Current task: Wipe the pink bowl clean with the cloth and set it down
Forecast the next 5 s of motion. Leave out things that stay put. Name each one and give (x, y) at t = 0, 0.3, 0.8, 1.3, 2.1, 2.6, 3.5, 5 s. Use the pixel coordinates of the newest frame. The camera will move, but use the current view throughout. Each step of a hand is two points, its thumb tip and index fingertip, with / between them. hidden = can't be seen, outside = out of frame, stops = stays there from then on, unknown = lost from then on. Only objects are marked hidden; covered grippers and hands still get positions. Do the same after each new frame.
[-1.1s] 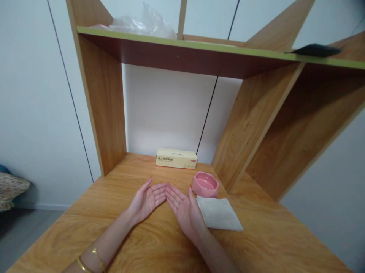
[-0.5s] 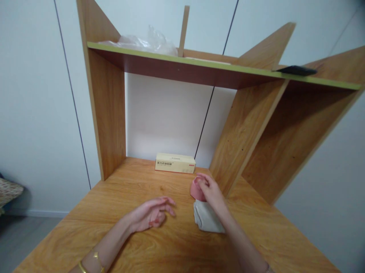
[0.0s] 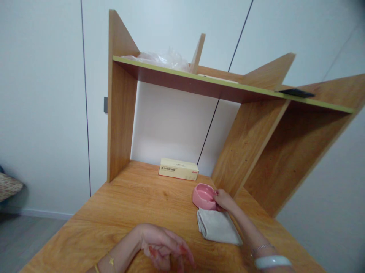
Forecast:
pink bowl: (205, 197) (165, 188) (143, 183) stops
light grey cloth: (218, 226) (218, 226) (218, 226) (218, 226) (154, 198) (138, 203) stops
left hand: (182, 257)/(195, 269) (180, 255)/(194, 270) (179, 255)/(184, 271) (181, 254)/(197, 272) (184, 243)/(192, 248) (183, 260)/(191, 265) (174, 202)/(187, 209) (175, 203)/(187, 213)
right hand: (213, 197)/(211, 201) (174, 186)/(172, 193) (149, 180)/(148, 188) (183, 200)/(183, 199) (131, 202)/(129, 188) (153, 184)/(153, 186) (204, 197)/(194, 196) (204, 196)/(192, 196)

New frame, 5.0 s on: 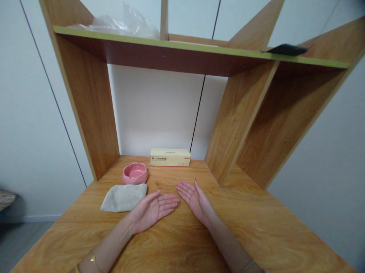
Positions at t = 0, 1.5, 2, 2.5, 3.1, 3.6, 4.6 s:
pink bowl: (135, 174) (136, 175) (138, 176) (158, 184) (169, 187) (167, 186) (164, 185)
light grey cloth: (124, 197) (184, 183) (183, 186) (177, 184) (186, 186) (186, 186) (178, 196)
left hand: (163, 192)/(176, 200) (131, 172)/(127, 170) (134, 180)/(128, 173) (154, 189)/(149, 176) (169, 202)/(163, 177) (168, 198)/(162, 178) (166, 194)/(159, 182)
right hand: (194, 180)/(183, 182) (188, 188)/(184, 185) (187, 186)/(184, 183) (179, 192)/(173, 186) (175, 195)/(172, 198) (176, 191)/(173, 193) (173, 195)/(182, 192)

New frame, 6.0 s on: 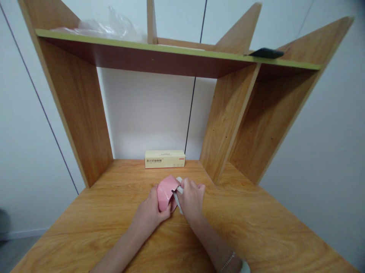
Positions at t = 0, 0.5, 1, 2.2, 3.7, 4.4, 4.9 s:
light grey cloth: (179, 197) (180, 201) (177, 205) (181, 203) (181, 205) (181, 200) (179, 206)
right hand: (179, 187)/(181, 188) (178, 188)/(175, 186) (172, 189)/(172, 186) (180, 186)/(176, 191) (172, 197)/(176, 183) (178, 190)/(176, 189) (176, 187)/(174, 192)

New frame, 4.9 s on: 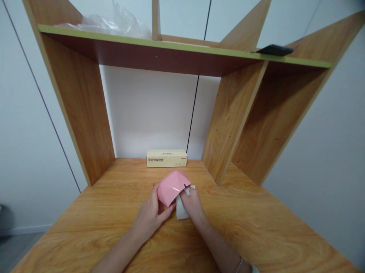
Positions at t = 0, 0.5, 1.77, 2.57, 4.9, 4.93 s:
pink bowl: (173, 188) (168, 192) (169, 190) (167, 197) (171, 192) (171, 193)
left hand: (172, 205)/(163, 184) (170, 203)/(163, 186) (169, 205)/(162, 187) (166, 199)/(160, 183) (171, 207)/(165, 188) (172, 208)/(166, 188)
right hand: (179, 187)/(176, 192) (179, 189)/(190, 174) (177, 190)/(179, 182) (173, 193)/(180, 175) (179, 193)/(179, 188) (180, 193)/(179, 187)

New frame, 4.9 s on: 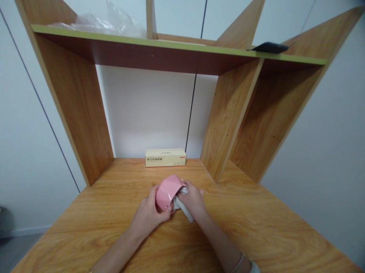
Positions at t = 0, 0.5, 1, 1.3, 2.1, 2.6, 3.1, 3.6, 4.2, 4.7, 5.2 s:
pink bowl: (169, 192) (166, 197) (173, 185) (169, 189) (168, 198) (170, 188) (169, 190) (164, 192) (147, 181) (152, 180) (197, 177)
light grey cloth: (182, 204) (178, 200) (181, 201) (180, 205) (180, 195) (180, 199) (179, 197) (177, 196) (175, 215) (170, 217) (170, 217)
left hand: (170, 206)/(164, 187) (167, 205)/(160, 182) (170, 204)/(159, 177) (169, 207)/(159, 182) (169, 206)/(161, 184) (170, 203)/(155, 174) (166, 209)/(159, 180) (163, 200)/(157, 181) (139, 180)/(141, 189) (144, 181)/(146, 181) (151, 189)/(156, 189)
right hand: (178, 191)/(178, 185) (177, 190)/(176, 183) (181, 183)/(177, 190) (174, 189)/(173, 190) (179, 187)/(179, 175) (183, 184)/(180, 188) unknown

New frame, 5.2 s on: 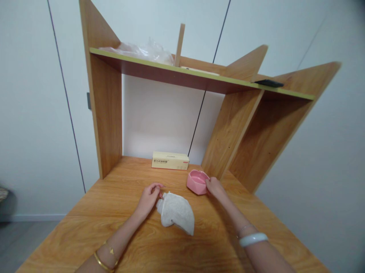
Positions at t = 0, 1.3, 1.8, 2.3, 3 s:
light grey cloth: (177, 212) hidden hidden (202, 220) (196, 219)
left hand: (160, 187)/(163, 188) (160, 188)/(162, 190) (161, 190)/(163, 193) (164, 191)/(165, 196) (162, 190)/(164, 196)

